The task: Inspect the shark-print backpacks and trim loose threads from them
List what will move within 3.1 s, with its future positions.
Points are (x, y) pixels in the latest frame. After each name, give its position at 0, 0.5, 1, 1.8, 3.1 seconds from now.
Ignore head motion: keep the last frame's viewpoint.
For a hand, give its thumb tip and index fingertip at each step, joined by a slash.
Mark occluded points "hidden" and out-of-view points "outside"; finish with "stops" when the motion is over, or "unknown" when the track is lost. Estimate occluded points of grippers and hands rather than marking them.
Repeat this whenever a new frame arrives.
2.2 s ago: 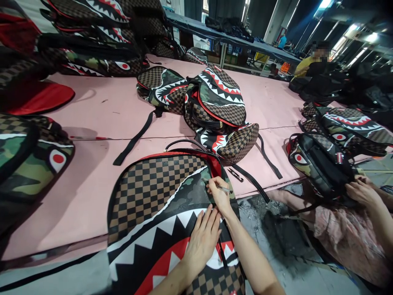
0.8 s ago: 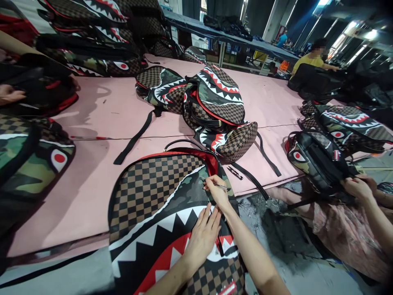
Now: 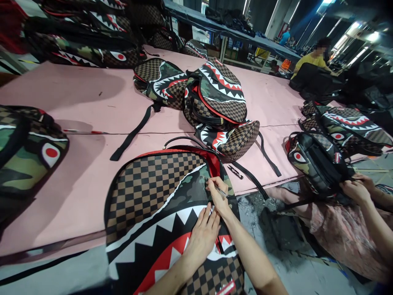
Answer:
black and clear pen: (219, 191) (219, 191) (219, 191) (214, 199) (213, 197)

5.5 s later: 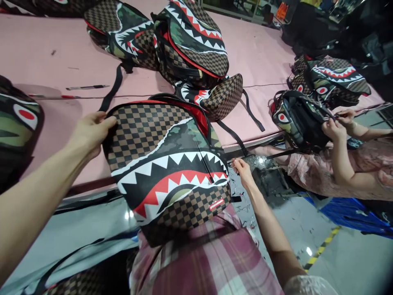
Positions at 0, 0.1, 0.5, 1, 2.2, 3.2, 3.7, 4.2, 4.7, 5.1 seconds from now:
shark-print checkered and camo backpack: (169, 166) (171, 166) (169, 168) hidden (166, 170) (165, 170) (165, 173) (172, 176) (173, 173) (158, 181)
black thread snips: (233, 162) (237, 163) (246, 174) (233, 197) (231, 194) (220, 205) (251, 172) (243, 158) (236, 125) (222, 161)
right hand: (235, 160)/(232, 161) (235, 165)/(234, 164) (240, 174)/(238, 173) (236, 200)/(233, 195) (232, 196)/(232, 195) (219, 203)/(222, 203) (249, 169)/(246, 171) (235, 155)/(231, 160) (226, 126)/(218, 129) (211, 169)/(208, 158)

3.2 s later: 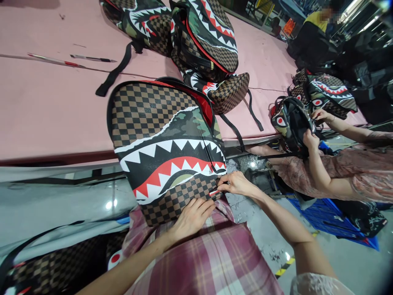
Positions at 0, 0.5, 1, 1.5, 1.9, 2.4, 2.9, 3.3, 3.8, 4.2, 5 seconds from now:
shark-print checkered and camo backpack: (169, 151) (169, 152) (176, 156) (179, 151) (164, 157) (155, 166) (170, 180) (171, 173) (169, 161) (173, 162) (172, 162)
black thread snips: (216, 191) (248, 163) (243, 149) (243, 115) (223, 149) (220, 168) (177, 133) (190, 139) (217, 131) (240, 124) (203, 135)
left hand: (208, 210)/(214, 206) (204, 210)/(215, 205) (145, 104)/(119, 89) (165, 189)/(181, 184) (133, 221)/(160, 206) (166, 129)/(168, 133) (186, 163)/(185, 166) (173, 156)/(171, 163) (178, 151)/(182, 143) (178, 149)/(180, 141) (163, 188)/(170, 182)
right hand: (217, 188)/(219, 188) (248, 159)/(245, 161) (237, 145)/(232, 150) (234, 115)/(225, 118) (215, 153)/(212, 144) (210, 173)/(210, 161) (184, 135)/(173, 130) (198, 138)/(194, 139) (175, 87)/(167, 84) (234, 118)/(228, 120) (203, 122)/(191, 123)

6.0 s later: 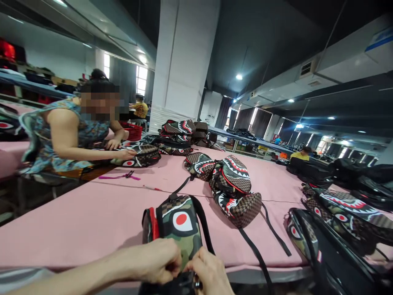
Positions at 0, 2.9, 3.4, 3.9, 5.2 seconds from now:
shark-print checkered and camo backpack: (176, 246) hidden (221, 224) (214, 232) (238, 263)
black thread snips: (196, 281) hidden hidden hidden outside

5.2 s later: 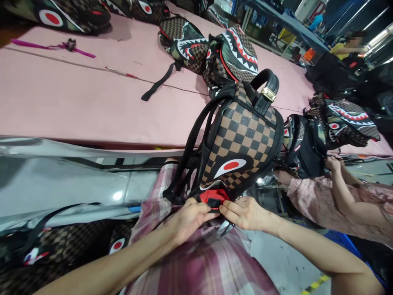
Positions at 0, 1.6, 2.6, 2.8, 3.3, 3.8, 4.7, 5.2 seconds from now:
shark-print checkered and camo backpack: (233, 147) (243, 146) (239, 146) stops
black thread snips: (220, 208) (225, 202) (226, 206) (223, 204) (221, 201) (225, 205) (222, 202) (225, 201)
right hand: (229, 211)/(219, 208) (230, 207)/(227, 200) (233, 206)/(228, 205) (232, 208)/(227, 206) (228, 204)/(222, 200) (233, 208)/(229, 203) (232, 204)/(228, 205) (230, 205)/(227, 200)

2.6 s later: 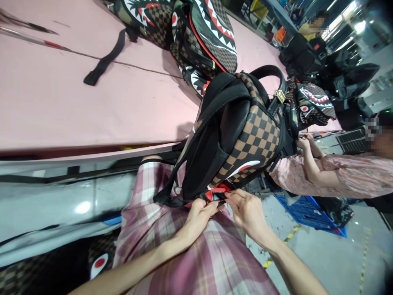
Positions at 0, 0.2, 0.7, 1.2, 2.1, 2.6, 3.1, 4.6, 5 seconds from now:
shark-print checkered and camo backpack: (228, 138) (227, 136) (227, 137) (228, 137) (227, 138) (228, 138) (227, 138) (156, 147) (163, 164)
black thread snips: (222, 199) (219, 198) (217, 196) (222, 199) (218, 196) (221, 196) (211, 197) hidden (217, 219)
left hand: (222, 201)/(224, 199) (223, 200)/(219, 208) (221, 201)/(220, 204) (222, 201)/(220, 206) (221, 201)/(213, 213) (221, 202)/(216, 211) (219, 204)/(213, 212) unknown
right hand: (230, 199)/(224, 198) (228, 200)/(222, 199) (224, 198)/(218, 194) (230, 200)/(225, 196) (228, 197)/(224, 197) (227, 199)/(223, 194) (217, 197)/(209, 196) (223, 155)/(211, 145) (204, 231)/(178, 231)

